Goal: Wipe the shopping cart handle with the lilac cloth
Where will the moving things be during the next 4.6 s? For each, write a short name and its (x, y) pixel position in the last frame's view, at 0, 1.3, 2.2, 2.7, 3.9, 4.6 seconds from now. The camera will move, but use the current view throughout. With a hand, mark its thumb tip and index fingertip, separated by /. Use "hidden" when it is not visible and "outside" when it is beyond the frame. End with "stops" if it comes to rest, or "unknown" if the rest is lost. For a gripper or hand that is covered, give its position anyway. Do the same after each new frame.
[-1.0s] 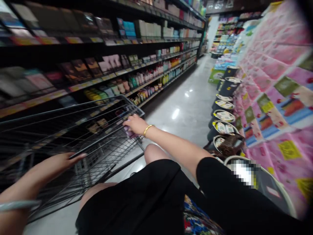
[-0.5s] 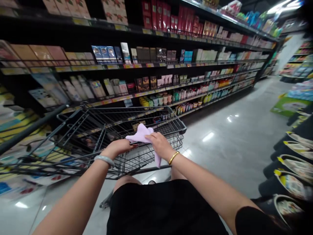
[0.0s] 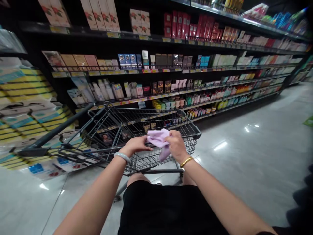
lilac cloth: (159, 139) (122, 145) (135, 142) (130, 145) (170, 137) (162, 141)
dark wire shopping cart: (134, 136) (135, 135) (135, 135) (136, 135) (165, 131) (175, 135)
left hand: (152, 148)/(149, 137) (110, 148)/(108, 152) (108, 145)/(102, 152) (111, 145)/(106, 152) (149, 140)/(145, 143) (152, 143)/(147, 146)
right hand: (169, 140)/(163, 141) (118, 153)/(113, 153) (129, 152)/(129, 149) (127, 151)/(125, 143) (163, 145)/(161, 136) (160, 155)/(155, 148)

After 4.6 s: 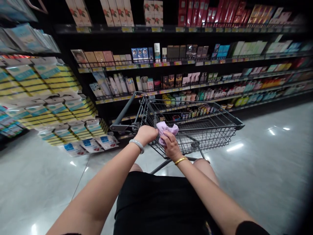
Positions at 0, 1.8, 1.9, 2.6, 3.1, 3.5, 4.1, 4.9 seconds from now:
lilac cloth: (166, 131) (176, 143) (176, 142) (179, 135) (181, 131) (175, 124) (181, 126) (195, 132)
dark wire shopping cart: (180, 126) (173, 121) (173, 121) (172, 119) (170, 118) (167, 118) (165, 119) (164, 120)
left hand: (157, 132)/(154, 135) (174, 127)/(166, 131) (174, 127)/(166, 131) (174, 126)/(166, 131) (173, 125)/(166, 131) (167, 125)/(162, 130) (161, 126)/(154, 132) (180, 127)/(172, 134)
right hand: (164, 143)/(160, 136) (171, 147)/(167, 145) unknown

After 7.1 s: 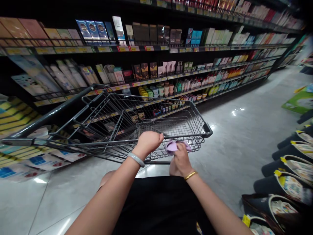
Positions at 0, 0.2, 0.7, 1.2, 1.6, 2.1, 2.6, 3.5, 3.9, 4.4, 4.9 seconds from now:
lilac cloth: (175, 146) (174, 130) (177, 135) (177, 130) (169, 130) (176, 139) (188, 139) (187, 146) (178, 149) (173, 153) (169, 160)
left hand: (163, 134)/(155, 141) (162, 134)/(155, 141) (163, 134)/(155, 141) (163, 134)/(155, 141) (162, 134)/(155, 141) (162, 135)/(154, 142) (162, 134)/(154, 142) (158, 134)/(150, 142) stops
right hand: (176, 151)/(168, 149) (177, 144)/(169, 138) (183, 142)/(176, 135) (185, 130)/(181, 122) (176, 144)/(166, 134) (177, 140)/(172, 134) (189, 138)/(186, 133) (188, 151)/(186, 146) (179, 149)/(178, 144) (172, 153)/(170, 149) (168, 157)/(166, 156)

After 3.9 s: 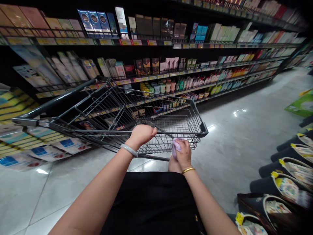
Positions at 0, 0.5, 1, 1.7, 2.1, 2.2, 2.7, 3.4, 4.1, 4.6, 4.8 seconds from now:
lilac cloth: (176, 146) (171, 150) (167, 156) (173, 145) (185, 143) (184, 145) (179, 147) (192, 155) (193, 167) (193, 157) (183, 159)
dark wire shopping cart: (134, 120) (134, 121) (133, 120) (131, 119) (131, 120) (131, 119) (131, 122) (126, 129) (135, 127) (133, 128) (132, 129)
left hand: (157, 129)/(149, 136) (156, 129)/(148, 136) (155, 129)/(148, 136) (156, 129)/(148, 136) (156, 129)/(148, 137) (156, 129)/(148, 137) (153, 130)/(145, 139) (151, 139)/(143, 144) (194, 161)/(178, 159) (181, 158)/(171, 159) (182, 158)/(179, 146)
right hand: (177, 146)/(176, 141) (170, 149)/(168, 146) (166, 154)/(164, 152) (175, 145)/(174, 141) (188, 143)/(188, 139) (188, 144)/(188, 140) (183, 148)/(181, 144) (198, 156)/(193, 148) (199, 159)/(200, 153) (196, 159)/(198, 151) (186, 162)/(184, 155)

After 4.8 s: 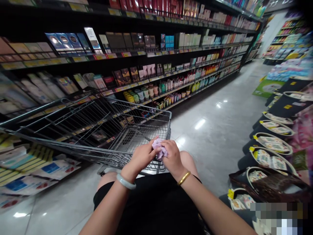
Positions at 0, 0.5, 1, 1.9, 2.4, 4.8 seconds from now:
lilac cloth: (159, 148) (156, 154) (154, 153) (165, 146) (163, 153) hidden
left hand: (159, 148)/(158, 140) (151, 145)/(148, 155) (151, 149)/(147, 153) (151, 151)/(147, 158) (151, 152)/(147, 159) (158, 157)/(152, 156)
right hand: (163, 150)/(159, 145) (158, 155)/(156, 148) (156, 152)/(154, 148) (163, 142)/(164, 139) (163, 143)/(163, 143) unknown

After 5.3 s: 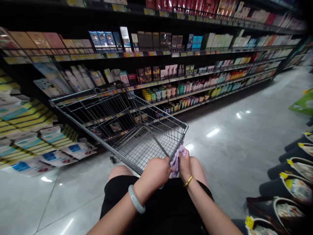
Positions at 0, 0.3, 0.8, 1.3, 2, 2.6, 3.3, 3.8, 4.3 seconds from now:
lilac cloth: (178, 159) (180, 160) (188, 153) (180, 145) (179, 147) (193, 150) (191, 157) (183, 167) (184, 165)
dark wire shopping cart: (130, 131) (133, 131) (136, 131) (140, 128) (149, 128) (154, 123) (155, 122) (150, 128) (149, 128)
left hand: (172, 170)/(166, 165) (173, 177)/(167, 173) (170, 183)/(164, 178) (168, 177)/(162, 173) (162, 174)/(154, 167) (177, 157)/(173, 142) (182, 156)/(171, 152) (167, 170)/(158, 166) (160, 173)/(154, 168)
right hand: (179, 151)/(181, 147) (183, 150)/(185, 148) (189, 148)/(193, 143) (179, 149)/(176, 142) (180, 156)/(176, 148) (193, 152)/(196, 146) (193, 151)/(194, 144) (185, 159)/(184, 152) (184, 159)/(184, 152)

